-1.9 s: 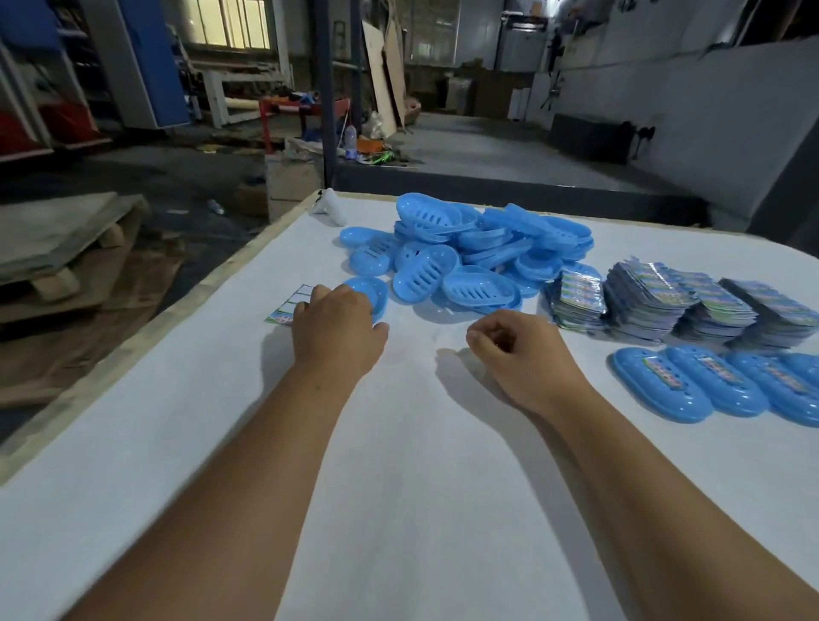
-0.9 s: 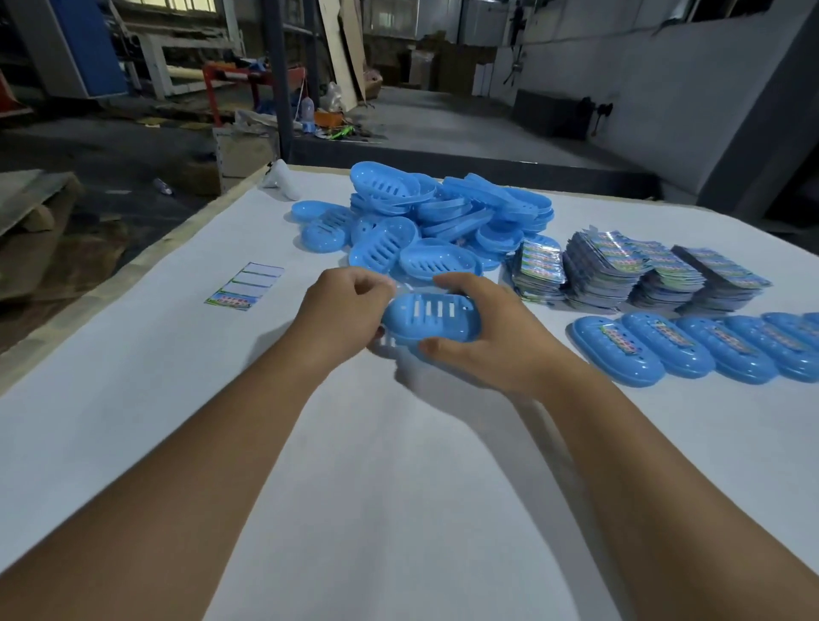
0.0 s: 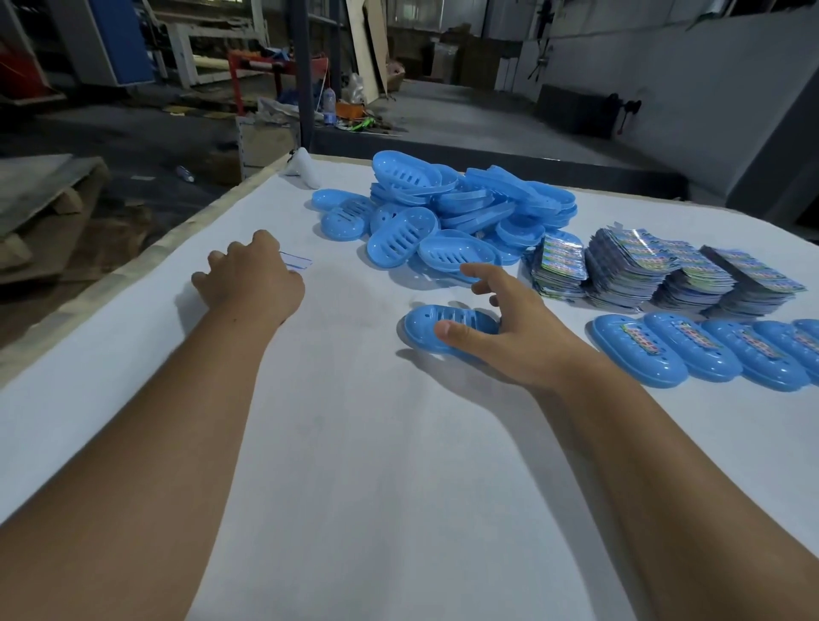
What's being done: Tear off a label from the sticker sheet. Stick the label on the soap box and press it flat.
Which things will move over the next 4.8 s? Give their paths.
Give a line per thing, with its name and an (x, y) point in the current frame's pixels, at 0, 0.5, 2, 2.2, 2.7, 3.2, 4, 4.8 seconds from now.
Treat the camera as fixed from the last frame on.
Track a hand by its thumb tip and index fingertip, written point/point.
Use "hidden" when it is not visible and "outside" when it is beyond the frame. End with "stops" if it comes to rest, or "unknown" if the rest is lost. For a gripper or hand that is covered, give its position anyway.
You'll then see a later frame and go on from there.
nearly empty white sticker sheet: (293, 262) (290, 273) (471, 249) (459, 247) (458, 253) (420, 252) hidden hidden
left hand: (289, 271)/(266, 249) (298, 280)/(264, 246) (443, 282)/(419, 269) (445, 286)/(423, 273) (435, 284)/(416, 273) (384, 265)/(384, 264) (406, 257)/(405, 268) (443, 262)/(440, 279)
right hand: (439, 321)/(459, 268) (441, 319)/(454, 272) (464, 283)/(478, 297) (452, 287)/(461, 304) (464, 280)/(474, 307) (489, 281)/(499, 298) (484, 283)/(494, 302) (481, 262)/(478, 275)

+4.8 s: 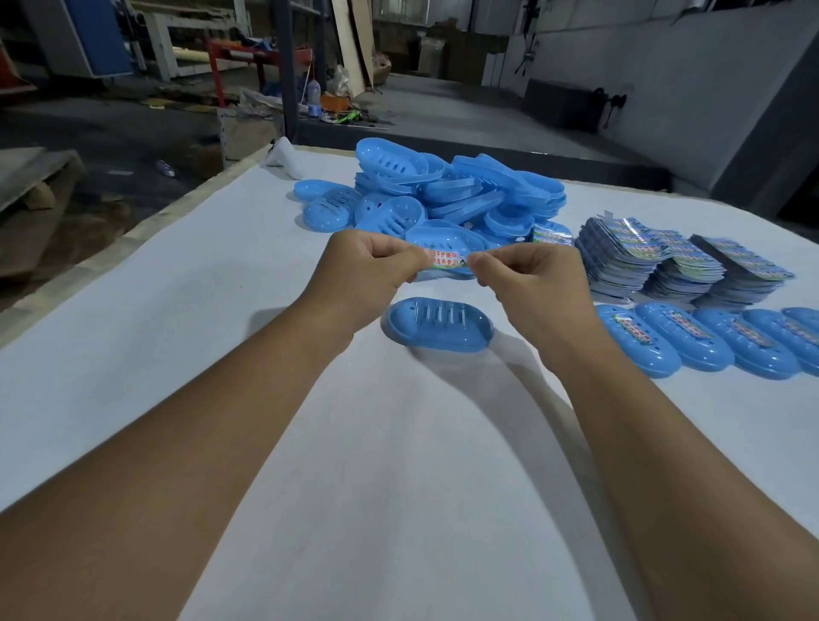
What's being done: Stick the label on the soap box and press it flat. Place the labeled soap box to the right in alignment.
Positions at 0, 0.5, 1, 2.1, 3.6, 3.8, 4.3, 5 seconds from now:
blue slotted soap box: (439, 324) (439, 324) (442, 330) (445, 335) (570, 330) (589, 328) (617, 324) (640, 336)
small colorful label: (448, 260) (450, 273) (443, 306) (443, 312) (574, 320) (595, 319) (610, 322) (631, 327)
left hand: (429, 250)/(427, 269) (427, 263)/(419, 289) (434, 293)/(406, 308) (439, 305)/(415, 313) (416, 261)/(401, 267) (415, 259)/(402, 267) (419, 262)/(406, 269) (417, 262)/(408, 262)
right hand: (469, 250)/(466, 264) (471, 271)/(479, 294) (449, 301)/(489, 313) (442, 306)/(477, 326) (543, 329)/(585, 319) (565, 326)/(604, 317) (590, 311)/(625, 295) (476, 291)/(475, 286)

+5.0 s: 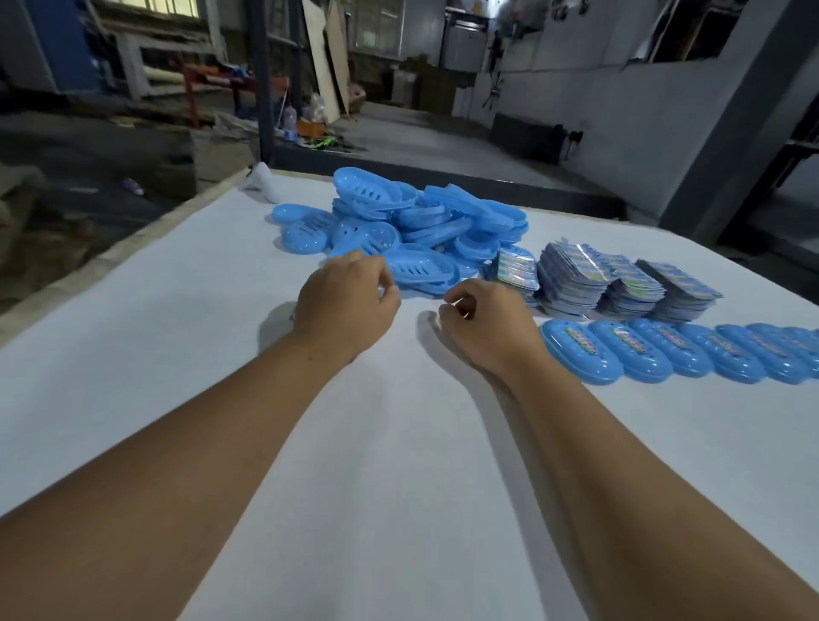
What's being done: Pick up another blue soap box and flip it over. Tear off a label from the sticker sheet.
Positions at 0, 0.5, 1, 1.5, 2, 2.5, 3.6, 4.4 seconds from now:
blue slotted soap box: (417, 265) (424, 252) (411, 292) (424, 322) (432, 327) (437, 326) (430, 329) (430, 329)
colorful sticker sheet: (517, 268) (517, 268) (517, 268) (517, 268) (517, 268) (516, 264) (427, 287) (447, 314)
small colorful label: hidden hidden hidden hidden hidden hidden (423, 252) (433, 270)
small colorful label: hidden hidden hidden hidden hidden hidden (424, 275) (432, 297)
left hand: (392, 282)/(384, 282) (415, 255)/(406, 255) (380, 257)/(393, 286) (419, 344)/(416, 298) (423, 347)/(421, 301) (428, 348)/(425, 302) (405, 259)/(408, 274) (417, 265)/(420, 278)
right hand: (446, 309)/(446, 305) (454, 293)/(462, 270) (413, 318)/(424, 270) (426, 338)/(436, 302) (515, 293)/(521, 269) (533, 306)/(519, 310) (449, 243)/(468, 237) (430, 267)/(431, 282)

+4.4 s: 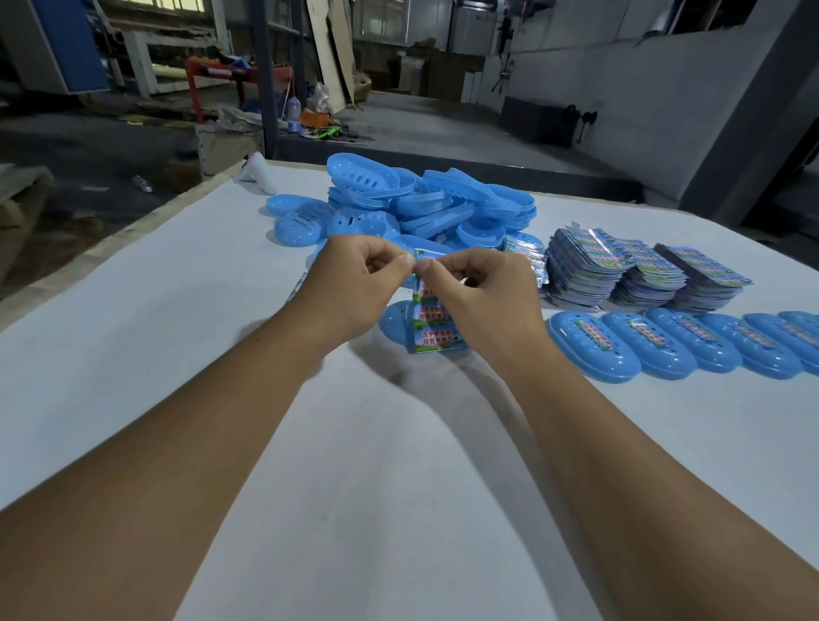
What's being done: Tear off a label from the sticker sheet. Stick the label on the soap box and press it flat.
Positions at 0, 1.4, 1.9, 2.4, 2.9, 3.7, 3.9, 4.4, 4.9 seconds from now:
blue slotted soap box: (403, 324) (403, 324) (403, 324) (403, 324) (403, 324) (431, 335) (431, 334) (432, 335) (430, 326)
colorful sticker sheet: (436, 310) (311, 324) (291, 323) stops
small colorful label: (427, 260) (450, 260) (423, 274) (417, 279) (416, 275) (429, 311) stops
small colorful label: (427, 289) (325, 310) hidden hidden hidden hidden hidden hidden hidden
left hand: (410, 255)/(414, 270) (299, 269)/(274, 275) (404, 264)/(387, 280) (415, 269)/(415, 284) (403, 259)/(397, 273) (425, 301)/(398, 315) (423, 301)/(398, 316) (422, 302)/(399, 309) (406, 280)/(391, 286)
right hand: (424, 257)/(426, 274) (461, 260)/(460, 273) (439, 269)/(436, 286) (425, 269)/(421, 291) (438, 274)/(443, 299) (432, 305)/(464, 316) (432, 306)/(467, 319) (435, 305)/(464, 326) (454, 279)/(490, 304)

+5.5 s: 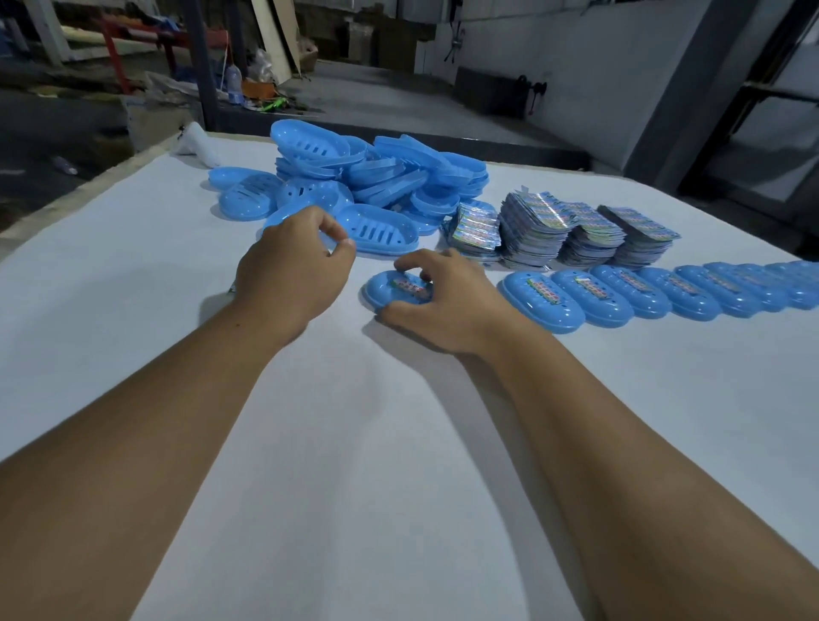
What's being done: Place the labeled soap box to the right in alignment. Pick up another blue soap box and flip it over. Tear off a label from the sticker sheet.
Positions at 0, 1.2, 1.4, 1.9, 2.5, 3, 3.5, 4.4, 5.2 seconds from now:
blue slotted soap box: (401, 291) (543, 297) stops
colorful sticker sheet: (236, 278) (236, 278) (236, 278) (236, 278) (236, 278) hidden hidden hidden (259, 284)
small colorful label: (409, 287) (545, 289) stops
blue slotted soap box: (377, 229) (377, 229) (377, 229) (372, 230) (372, 233) (368, 228) (368, 213) (372, 273) (358, 275)
blue slotted soap box: hidden hidden hidden hidden (371, 260) (370, 259) (375, 254) (364, 244) (364, 244)
left hand: (349, 235)/(339, 237) (357, 250)/(345, 258) (353, 256)/(344, 265) (340, 253)/(336, 259) (340, 253)/(345, 221) (341, 234)/(346, 239) (341, 204)/(336, 182) (384, 301)/(369, 255) (288, 275)/(244, 237)
right hand: (377, 308)/(394, 266) (435, 283)/(437, 263) (393, 269)/(402, 243) (399, 253)/(405, 269) (392, 251)/(402, 269) (382, 234)/(391, 231) (398, 205)/(403, 183) (387, 265)/(400, 273) (398, 242)/(407, 257)

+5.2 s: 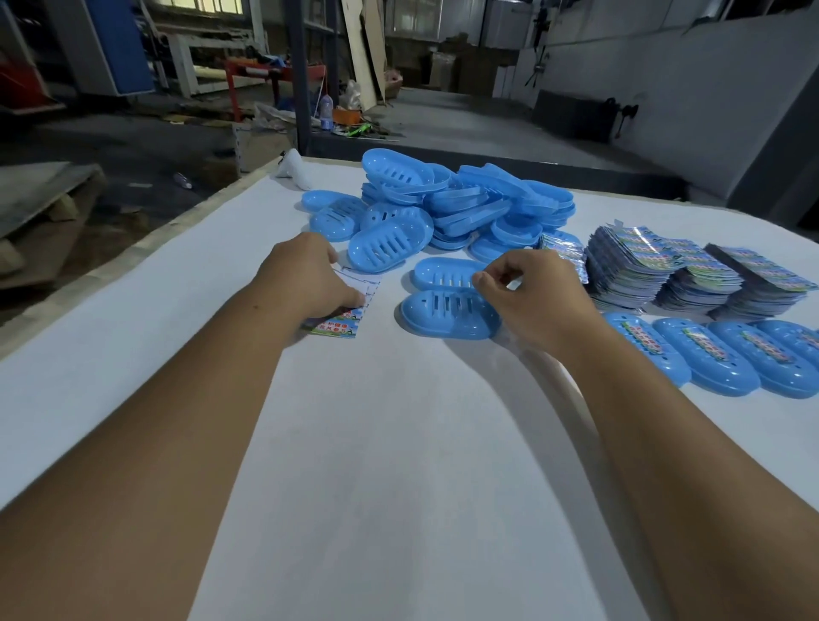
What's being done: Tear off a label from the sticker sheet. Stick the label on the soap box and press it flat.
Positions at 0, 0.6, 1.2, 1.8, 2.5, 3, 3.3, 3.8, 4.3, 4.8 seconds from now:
colorful sticker sheet: (343, 307) (435, 276) (452, 278) (451, 281) (379, 305) (352, 322) stops
blue slotted soap box: (449, 314) (449, 314) (449, 314) (449, 314) (449, 314) (449, 314) (449, 314) (449, 314) (449, 314) (464, 324)
small colorful label: hidden (441, 259) (451, 265) (452, 266) (482, 255) (461, 264) (453, 272) (451, 272) (457, 270) (454, 296)
left hand: (367, 298)/(330, 258) (436, 253)/(430, 233) (431, 261)/(428, 236) (422, 263)/(415, 243) (354, 269)/(359, 253) (404, 254)/(387, 274) (455, 266)/(450, 287) (448, 247)/(437, 267) (437, 258)/(432, 272) (446, 287)/(426, 304)
right hand: (478, 273)/(487, 289) (440, 266)/(467, 259) (454, 268)/(474, 267) (454, 261)/(456, 281) (494, 255)/(495, 263) (472, 260)/(482, 281) (459, 266)/(472, 283) (463, 252)/(461, 276) (478, 265)/(494, 288) (460, 291)/(501, 306)

